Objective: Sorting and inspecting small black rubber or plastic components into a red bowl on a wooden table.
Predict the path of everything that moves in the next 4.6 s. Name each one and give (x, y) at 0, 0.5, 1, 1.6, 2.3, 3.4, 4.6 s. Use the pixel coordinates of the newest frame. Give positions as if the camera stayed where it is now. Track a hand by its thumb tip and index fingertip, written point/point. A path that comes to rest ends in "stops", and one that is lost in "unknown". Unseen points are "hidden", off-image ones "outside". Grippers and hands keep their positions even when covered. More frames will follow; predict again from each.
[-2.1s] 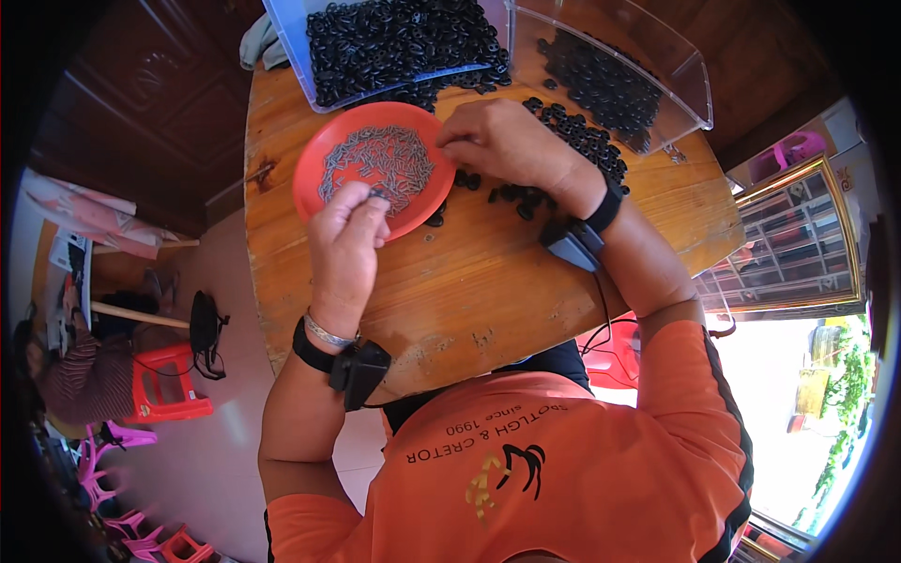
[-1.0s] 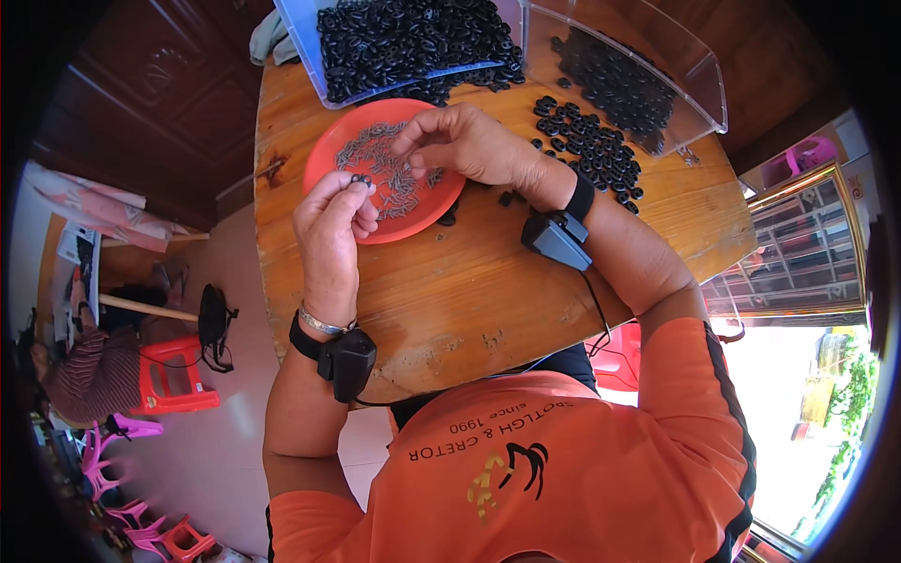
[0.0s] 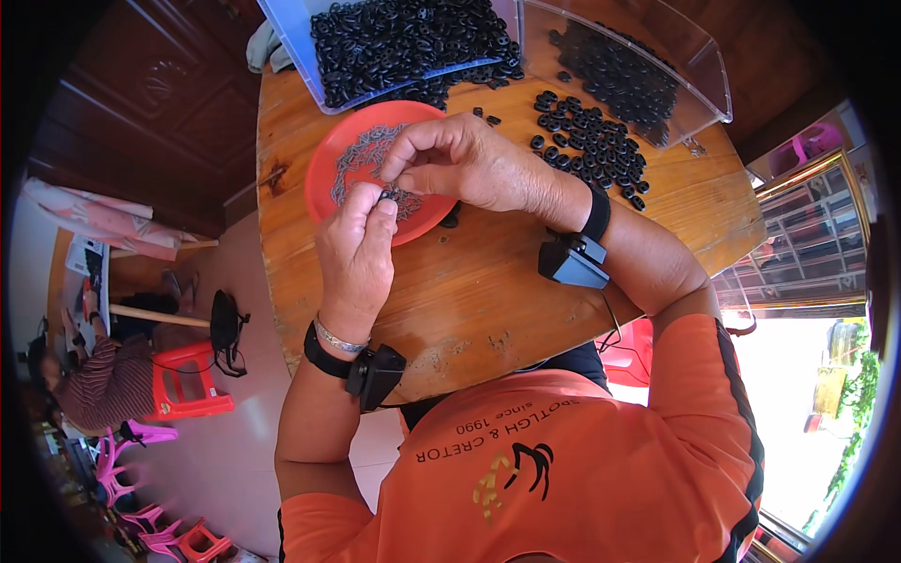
small black plastic insert: (389, 194) (388, 197) (402, 211) (410, 195) (418, 191) (494, 182) (444, 210)
black oval plastic shell: (486, 182) (486, 182) (486, 182) (486, 182) (494, 179) (460, 172) (429, 195)
tiny metal spring: (391, 186) (388, 191) (402, 207) hidden hidden hidden hidden
left hand: (389, 202)/(387, 206) (388, 204)/(385, 211) (403, 215)/(406, 229) (410, 199)/(416, 212) (418, 197)/(424, 209) (494, 187)/(493, 198) (445, 217)/(441, 231)
right hand: (403, 187)/(387, 183) (400, 192)/(387, 188) (413, 208)/(401, 201) (539, 190)/(532, 178) (527, 189)/(520, 178) (558, 165)/(555, 147) (473, 205)/(459, 186)

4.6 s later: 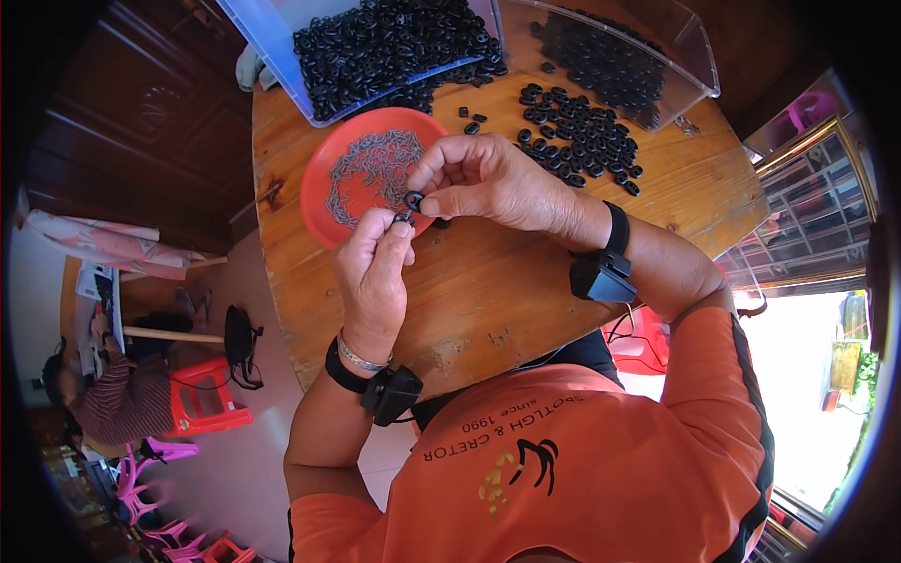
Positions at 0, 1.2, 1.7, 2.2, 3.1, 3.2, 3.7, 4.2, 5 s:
small black plastic insert: (403, 218) (407, 218) (419, 213) (428, 215) (445, 207) (448, 208) hidden hidden (420, 225)
black oval plastic shell: (414, 200) (411, 212) (423, 206) (433, 209) (451, 205) (455, 206) hidden hidden (426, 222)
left hand: (404, 224)/(403, 238) (403, 221)/(418, 232) (417, 219)/(427, 233) (425, 218)/(435, 236) (439, 205)/(449, 231) (442, 207)/(453, 234) (453, 211)/(473, 230) (416, 225)/(442, 238) (413, 225)/(426, 243)
right hand: (427, 211)/(413, 195) (425, 231)/(400, 201) (441, 223)/(416, 198) (446, 227)/(421, 196) (458, 225)/(444, 200) (462, 227)/(448, 203) (479, 232)/(465, 213) (447, 245)/(430, 227) (437, 242)/(406, 211)

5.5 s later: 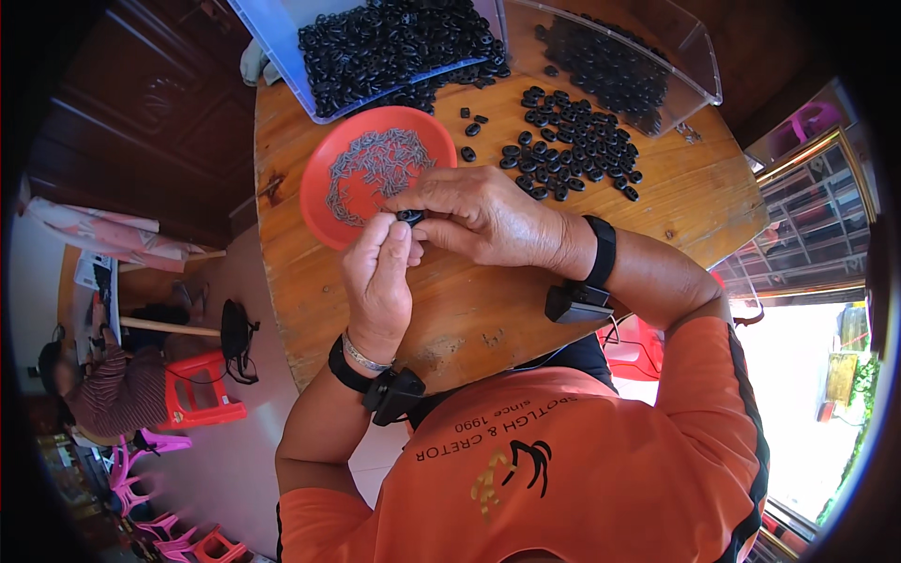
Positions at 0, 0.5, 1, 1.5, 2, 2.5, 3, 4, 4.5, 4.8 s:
red plastic bowl of springs: (379, 177) (379, 177) (400, 186) (287, 196) (269, 239) (309, 209) (320, 203) (311, 217) (316, 208) (328, 202)
handful of black oval plastic parts: hidden hidden hidden hidden hidden hidden (236, 122) (273, 155) (363, 241) (472, 125)
left hand: (401, 222)/(413, 238) (268, 204)/(279, 203) (313, 235)/(320, 241) (190, 330)/(192, 307) (178, 352)/(178, 340) (182, 321)/(186, 302) (176, 306)/(182, 300) (181, 293)/(189, 282) (179, 293)/(190, 281) (186, 281)/(197, 273)
right hand: (420, 241)/(391, 209) (703, 25)/(706, 4) (730, 57)/(723, 39) (587, 163)/(567, 130) (323, 262)/(297, 231) (393, 251)/(379, 207) (247, 156)/(226, 147) (285, 165)/(284, 155) (335, 213)/(333, 203) (134, 456)/(72, 463)

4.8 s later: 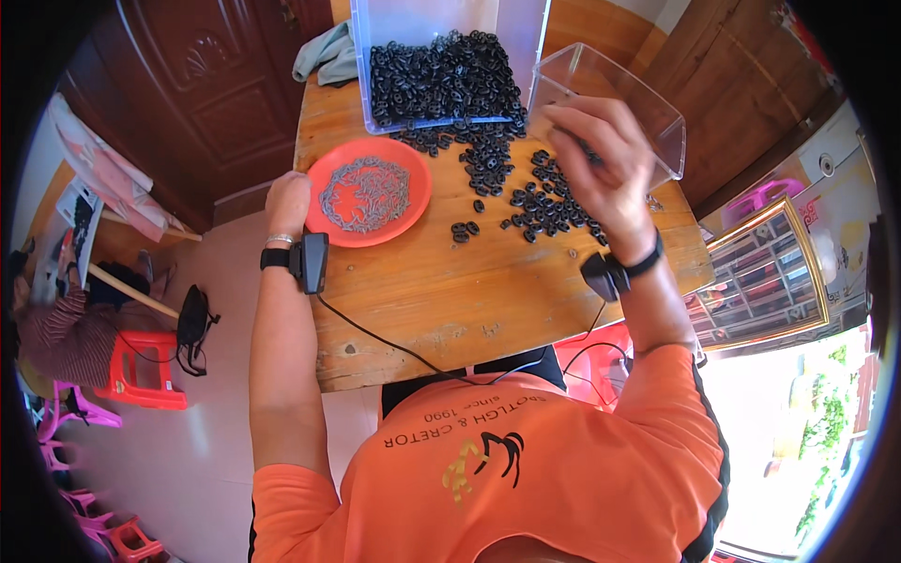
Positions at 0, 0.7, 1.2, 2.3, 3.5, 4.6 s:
red plastic bowl of springs: (366, 191) (387, 183) stops
left hand: (304, 178)/(306, 181) (386, 276)/(371, 260) (566, 309)/(561, 305) (481, 186)/(488, 167) (499, 184)/(496, 185) (431, 211)/(430, 210)
right hand: (552, 134)/(555, 113) (733, 525)/(746, 530) (697, 341)/(696, 330) (542, 184)/(538, 180) (507, 177)/(502, 173) (397, 175)/(395, 171)

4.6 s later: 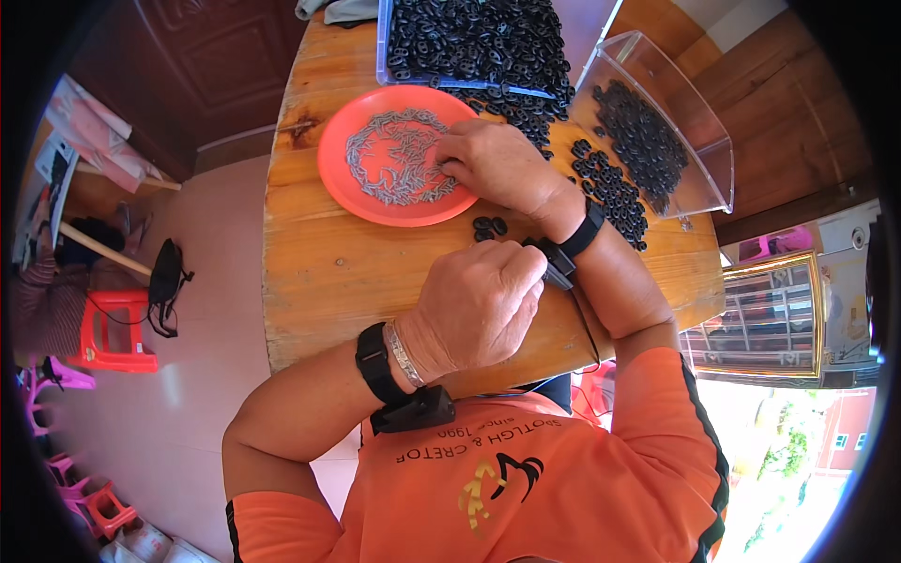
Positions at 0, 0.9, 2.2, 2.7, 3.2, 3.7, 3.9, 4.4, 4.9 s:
small black plastic insert: hidden (563, 240) (572, 217) (580, 210) (512, 122) (518, 132) (507, 124) (521, 134) (512, 131)
tiny metal spring: hidden hidden (492, 119) (506, 122) (519, 124) (519, 129) (520, 128) (521, 129) (528, 132)
left hand: (531, 280)/(532, 277) (555, 246)/(556, 243) (573, 224)/(567, 222) (580, 217)/(573, 213) (513, 124)/(514, 127) (517, 135)/(521, 142) (505, 129)/(514, 133) (522, 140)/(522, 141) (509, 133)/(515, 139)
right hand: (449, 170)/(444, 160) (462, 168)/(456, 159) (500, 126)/(488, 118) (513, 134)/(506, 115) (528, 133)/(526, 116) (525, 141)/(523, 130) (527, 139)/(520, 126) (531, 138)/(518, 127) (539, 138)/(535, 130)

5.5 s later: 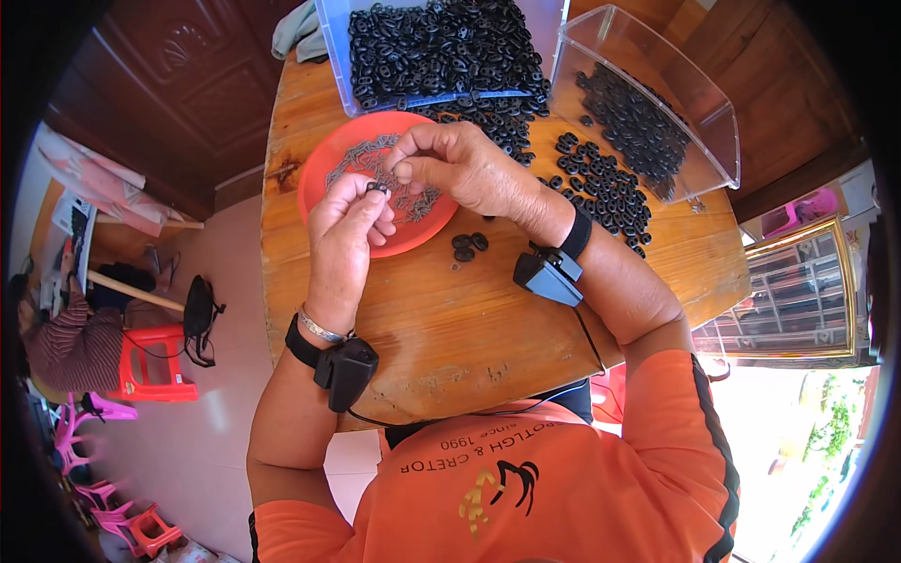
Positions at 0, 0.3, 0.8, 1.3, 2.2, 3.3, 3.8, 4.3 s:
small black plastic insert: (376, 187) (384, 193) (389, 197) (391, 204) (469, 218) (542, 230) (546, 232) (549, 234)
tiny metal spring: (389, 172) (391, 179) (391, 191) hidden hidden hidden hidden hidden
left hand: (378, 193)/(385, 195) (386, 198)/(387, 206) (392, 203)/(386, 210) (394, 210)/(390, 223) (470, 222)/(466, 231) (545, 233)/(540, 243) (550, 238)/(543, 246) (552, 239)/(542, 252)
right hand: (398, 171)/(391, 173) (399, 174)/(400, 179) (395, 190)/(397, 191) (399, 201)/(402, 199) (536, 218)/(529, 202) (582, 213)/(561, 202) (577, 220)/(559, 205) (577, 221)/(562, 210)

